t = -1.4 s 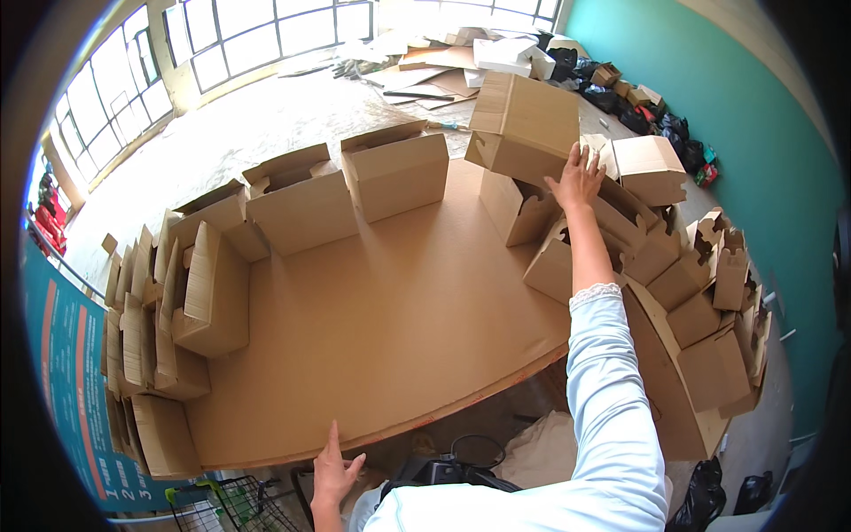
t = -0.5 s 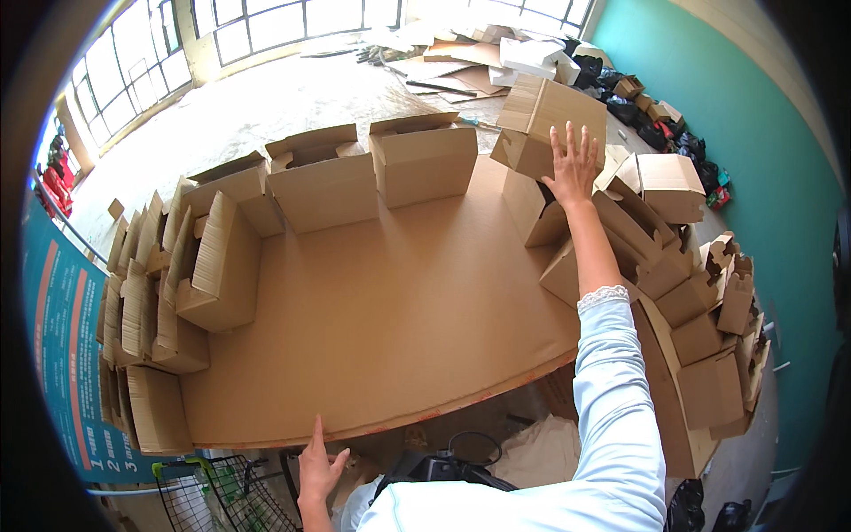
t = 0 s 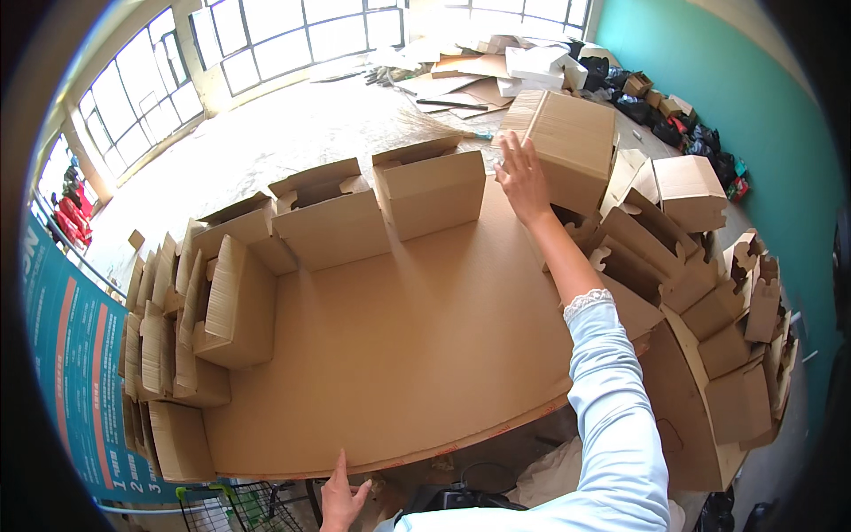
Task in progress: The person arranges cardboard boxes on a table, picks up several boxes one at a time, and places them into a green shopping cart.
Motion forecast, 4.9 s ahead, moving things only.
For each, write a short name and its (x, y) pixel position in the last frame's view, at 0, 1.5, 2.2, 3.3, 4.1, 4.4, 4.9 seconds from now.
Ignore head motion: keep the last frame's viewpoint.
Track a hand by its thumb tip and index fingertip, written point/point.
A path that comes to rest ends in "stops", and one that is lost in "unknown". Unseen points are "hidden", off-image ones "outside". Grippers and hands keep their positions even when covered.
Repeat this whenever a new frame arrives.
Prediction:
closed brown cardboard box: (561, 146) (597, 158) stops
narrow open cardboard box: (178, 440) (178, 440) (190, 439) (250, 469) outside outside outside
left hand: (369, 487)/(340, 452) (272, 491)/(264, 483) (201, 480)/(212, 471) (252, 508)/(256, 489) outside outside outside
right hand: (509, 173)/(498, 163) (352, 455)/(331, 439) (215, 397)/(219, 395) (252, 411)/(250, 410) outside/(238, 518) (224, 525)/(254, 524) outside

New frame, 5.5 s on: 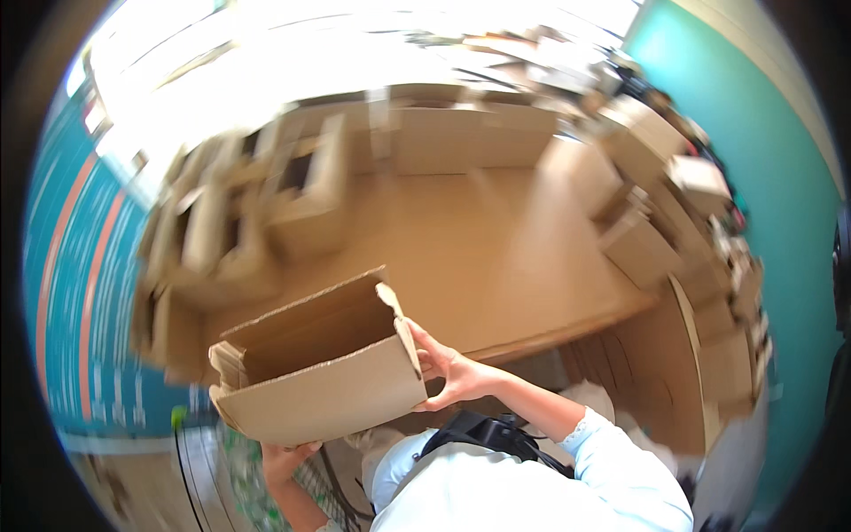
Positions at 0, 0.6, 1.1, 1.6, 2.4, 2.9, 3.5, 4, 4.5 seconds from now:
narrow open cardboard box: (319, 362) (595, 228) stops
wide cardboard box with open flaps: (512, 130) (512, 130) (512, 130) (512, 134) (524, 164) (471, 283) (463, 290) (480, 295) (332, 402)
left hand: (322, 446)/(307, 418) (493, 350)/(490, 302) (450, 343)/(437, 307) (441, 358)/(429, 333) (433, 353)/(434, 340) (398, 353)/(385, 342) (413, 341)/(401, 331) (411, 347)/(408, 332) (285, 478)/(289, 455)
right hand: (421, 410)/(404, 318) (581, 280)/(620, 265) (565, 280)/(570, 274) (481, 131)/(486, 123) (525, 188)/(523, 186) (459, 338)/(456, 324) (499, 255)/(488, 258) (520, 272)/(507, 276) (397, 362)/(386, 349)

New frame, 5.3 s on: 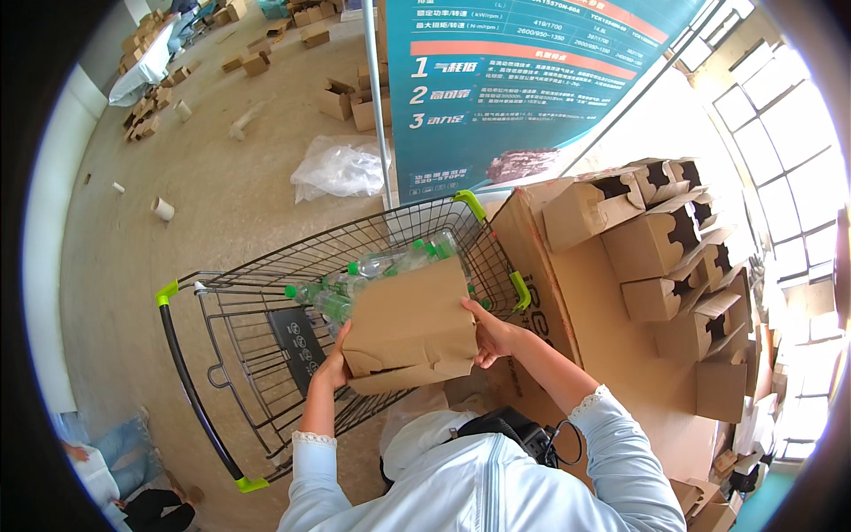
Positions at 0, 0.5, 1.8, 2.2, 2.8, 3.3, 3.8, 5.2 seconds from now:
wide cardboard box with open flaps: (411, 326) (434, 317) hidden outside outside outside outside outside
left hand: (345, 321)/(366, 330) (314, 335)/(325, 318) (645, 457)/(658, 433) (636, 470)/(657, 448) (626, 473)/(647, 453) (617, 456)/(638, 431) (616, 413)/(633, 388) (648, 337)/(657, 312)
right hand: (465, 298)/(450, 341) (509, 397)/(497, 341) outside outside outside outside outside (690, 340)/(685, 334)

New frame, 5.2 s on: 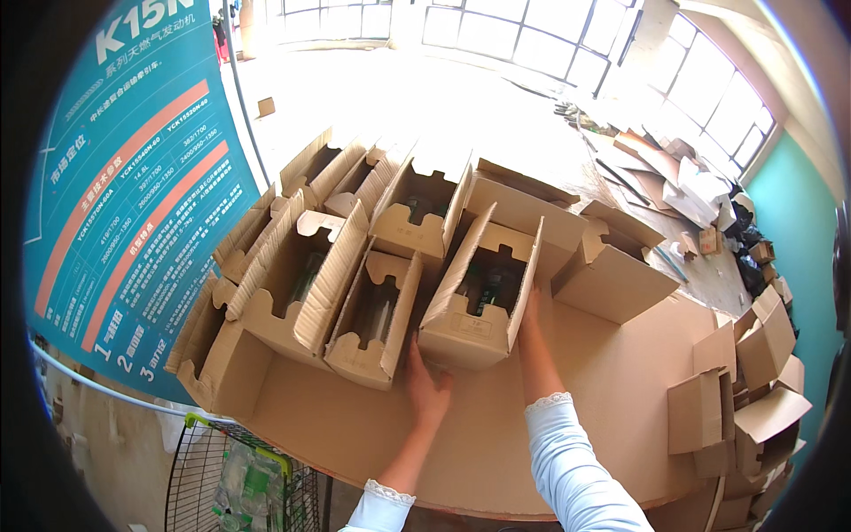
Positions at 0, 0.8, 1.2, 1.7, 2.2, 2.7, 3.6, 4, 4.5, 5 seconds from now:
large cardboard box with open flaps: (481, 290) (493, 312) (542, 401) (544, 411) (497, 463) outside outside outside (297, 517) (564, 455)
left hand: (434, 369)/(411, 342) (413, 323)/(412, 314) (445, 409)/(442, 395) (471, 427)/(462, 404) (405, 519)/(379, 482) outside outside outside outside/(242, 529) (480, 454)/(479, 433)
right hand: (521, 275)/(513, 272) (539, 353)/(526, 347) (583, 409)/(570, 403) (574, 424)/(565, 420) (559, 425)/(545, 416) (312, 523)/(310, 514) outside outside outside/(410, 520) (590, 492)/(595, 469)

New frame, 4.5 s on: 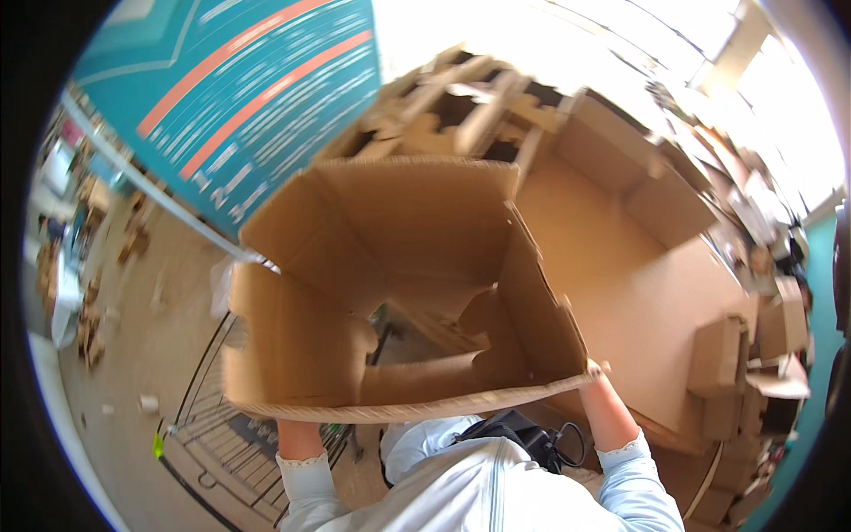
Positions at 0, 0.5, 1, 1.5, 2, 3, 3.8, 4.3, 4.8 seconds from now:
large cardboard box with open flaps: (406, 286) (608, 333) (640, 314) (615, 335) (610, 305) (737, 413) hidden (790, 454) (790, 454)
left hand: (285, 358)/(307, 337) (553, 302)/(551, 293) (553, 295)/(553, 286) (553, 295)/(549, 282) (549, 326)/(555, 301) (716, 404)/(725, 387) unknown
right hand: (512, 383)/(510, 299) (622, 390)/(631, 371) (701, 371)/(704, 333) (656, 367)/(668, 349) (608, 373)/(640, 352) (700, 467)/(730, 454) unknown

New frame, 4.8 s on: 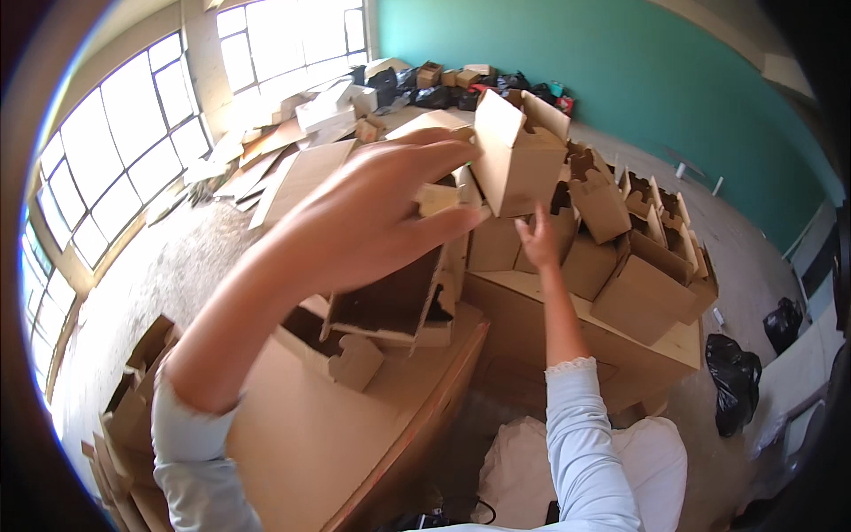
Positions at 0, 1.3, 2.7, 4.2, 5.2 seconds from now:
slim open cardboard box: hidden (182, 506) outside hidden (275, 442)
left hand: (472, 222)/(464, 157) outside outside unknown
right hand: (518, 223)/(536, 202) (167, 472)/(171, 469) outside unknown

